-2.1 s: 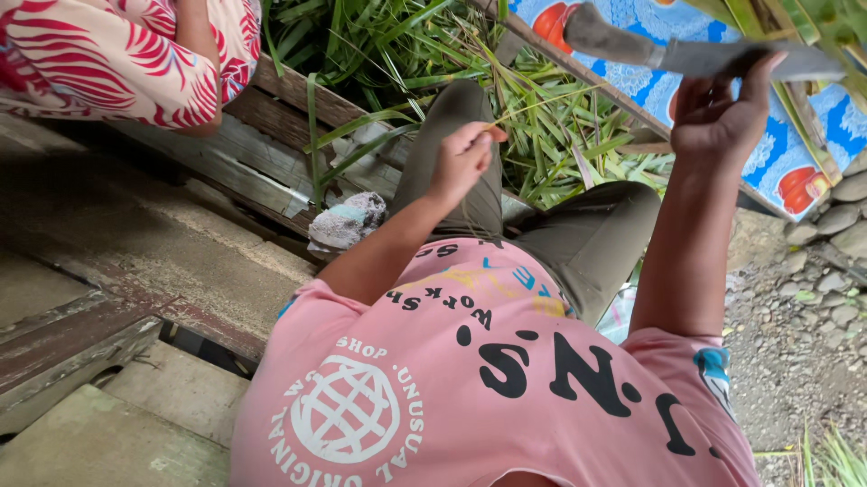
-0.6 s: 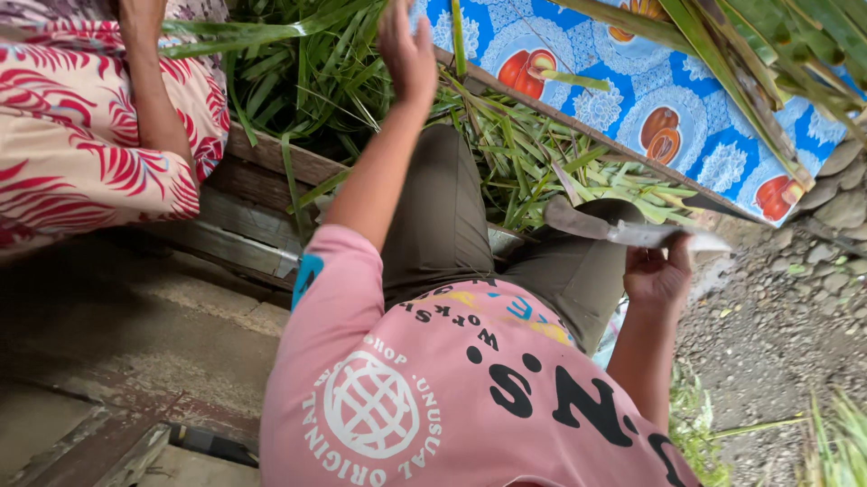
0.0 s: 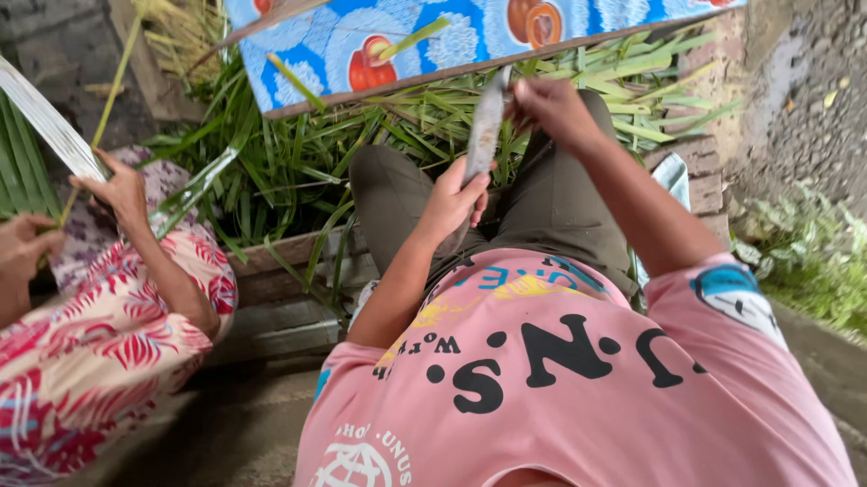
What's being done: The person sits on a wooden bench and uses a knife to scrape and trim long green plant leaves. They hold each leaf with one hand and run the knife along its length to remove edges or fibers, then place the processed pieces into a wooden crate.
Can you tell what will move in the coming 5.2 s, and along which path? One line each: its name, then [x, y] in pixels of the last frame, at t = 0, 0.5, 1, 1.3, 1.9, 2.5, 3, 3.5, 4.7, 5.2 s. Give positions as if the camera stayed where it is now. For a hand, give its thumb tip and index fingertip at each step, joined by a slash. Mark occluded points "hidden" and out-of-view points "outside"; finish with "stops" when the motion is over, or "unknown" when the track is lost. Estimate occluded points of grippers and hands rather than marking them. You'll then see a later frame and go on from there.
knife with dark handle: [480, 149] [448, 167] [436, 164] [443, 154] [445, 158] [459, 155] [455, 154] [449, 150] [489, 201] [481, 200]
long green palm leaf: hidden hidden hidden [516, 78] [582, 103] [508, 130] [470, 166] [475, 159] [472, 151] [466, 152]
left hand: [486, 177]/[492, 169] [458, 185]/[465, 179] [446, 186]/[450, 181] [447, 182]/[454, 177] [451, 184]/[459, 185] [461, 184]/[452, 141] [461, 168]/[470, 141] [455, 162]/[452, 148] [476, 218]/[487, 175] [465, 218]/[478, 178]

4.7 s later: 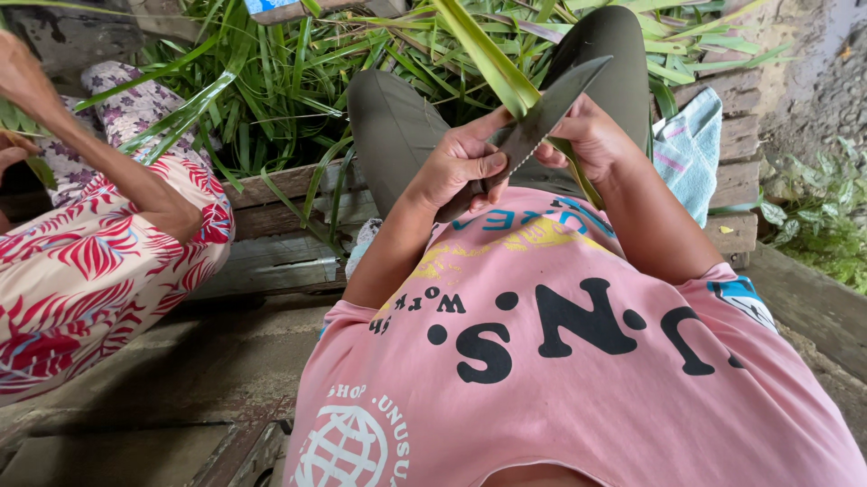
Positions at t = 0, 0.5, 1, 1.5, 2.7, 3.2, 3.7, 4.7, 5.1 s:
knife with dark handle: [522, 139] [514, 139] [521, 102] [489, 70] [492, 62] [531, 88] [434, 52] [446, 52] [375, 47]
long green palm leaf: [507, 78] [499, 80] [500, 60] [506, 64] [527, 39] [533, 41] [523, 39] [492, 16] outside
left hand: [504, 159]/[523, 107] [494, 161]/[512, 111] [492, 133]/[496, 82] [485, 103]/[473, 47] [494, 85]/[472, 28] [529, 103]/[520, 44] [442, 59]/[416, 9] [453, 63]/[424, 11] [378, 42]/[335, 3]
right hand: [535, 132]/[538, 135] [528, 135]/[528, 141] [529, 125]/[533, 139] [535, 100]/[537, 113] [580, 71]/[573, 79] [557, 56]/[574, 78] [607, 78]/[600, 86] [533, 24]/[538, 43] [587, 7]/[588, 18]

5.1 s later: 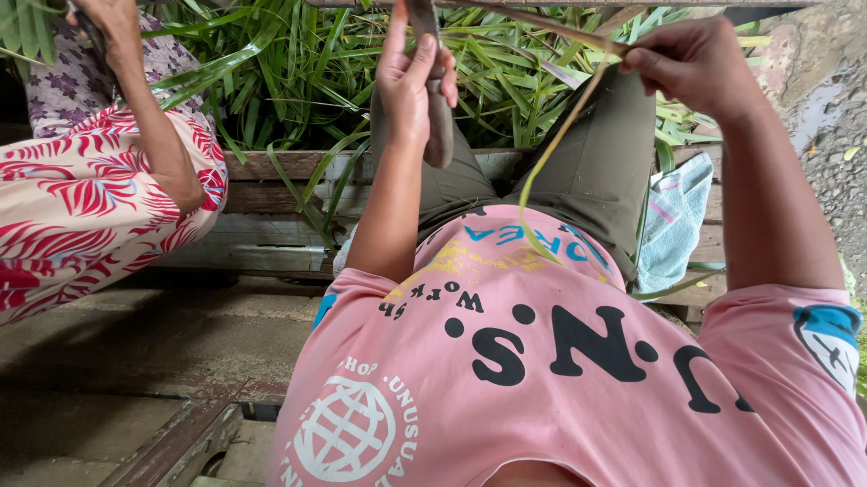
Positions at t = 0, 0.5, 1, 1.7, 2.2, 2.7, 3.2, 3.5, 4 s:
knife with dark handle: [428, 47] [423, 53] [457, 57] [560, 122] [520, 83] [539, 106] [558, 146] [561, 155] [566, 158]
long green palm leaf: [562, 30] [628, 8] [543, 46] [524, 62] [552, 87] [557, 102] [510, 86] [465, 95] [463, 83]
left hand: [433, 43]/outside [429, 65]/[383, 12] [463, 65]/[446, 7] [553, 134]/[548, 86] [522, 102]/[528, 76] [534, 124]/[546, 68] [539, 163]/[560, 110] [546, 171]/[570, 121] [555, 170]/[576, 118]
right hand: [628, 54]/[627, 63] [654, 20]/[639, 29] [626, 95]/[619, 105] [573, 110]/[580, 126] [595, 114]/[568, 132] [592, 143]/[564, 140] [582, 128]/[569, 141] [592, 139]/[576, 140] [586, 133]/[577, 137]

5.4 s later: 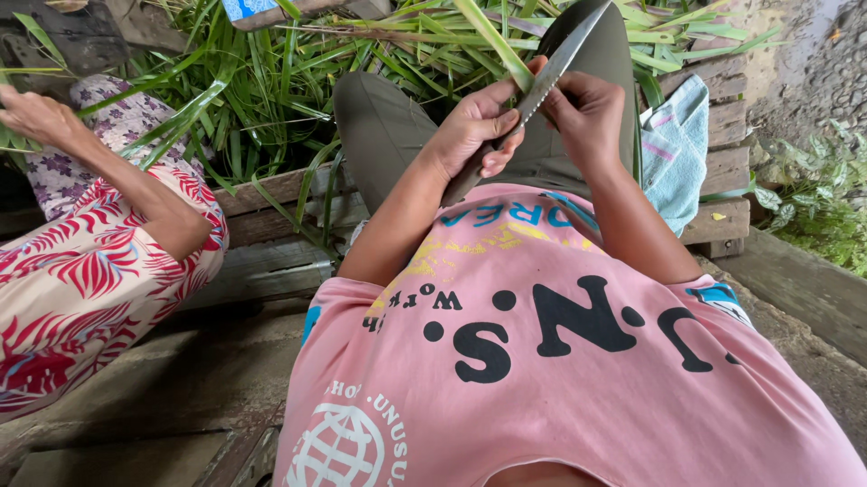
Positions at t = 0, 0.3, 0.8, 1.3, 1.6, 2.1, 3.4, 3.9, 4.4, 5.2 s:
knife with dark handle: [531, 101] [531, 102] [469, 66] [465, 66] [431, 51] [474, 68] [458, 55] [410, 56] [477, 73] [439, 62]
long green palm leaf: [499, 47] [495, 49] [490, 62] [475, 60] [449, 54] [487, 59] [479, 65] [473, 81] [521, 54] [536, 47]
left hand: [523, 117]/[538, 63] [521, 117]/[533, 64] [465, 87]/[464, 31] [463, 85]/[468, 33] [438, 62]/[422, 3] [478, 85]/[463, 30] [462, 88]/[444, 37] [415, 59]/[390, 14] [479, 88]/[462, 33] [440, 69]/[413, 18]
right hand: [542, 83]/[541, 98] [542, 89]/[545, 114] [543, 96]/[539, 103] [535, 99]/[533, 109] [537, 108]/[530, 113] [505, 67]/[491, 69] [501, 63]/[491, 65] [546, 71]/[541, 68] [518, 52]/[500, 70] [496, 44]/[496, 56]

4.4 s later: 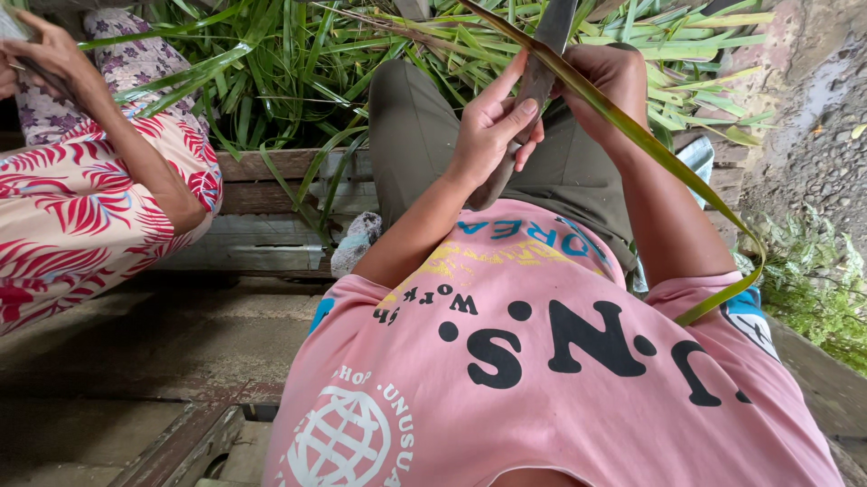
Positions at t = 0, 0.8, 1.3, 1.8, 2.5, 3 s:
knife with dark handle: [532, 89] [497, 71] [397, 61] [470, 83] [387, 67] [371, 78]
long green palm leaf: [576, 81] [593, 77] [600, 94] [526, 126] [518, 88] [521, 92]
left hand: [532, 104]/[525, 49] [498, 78]/[481, 25] [397, 49]/[368, 13] [475, 105]/[440, 47] [386, 54]/[363, 8] [372, 70]/[343, 21]
right hand: [572, 79]/[553, 91] [556, 66]/[553, 78] [611, 71]/[615, 81] [581, 34]/[574, 34] [575, 138]/[587, 122] [542, 119]/[559, 94]

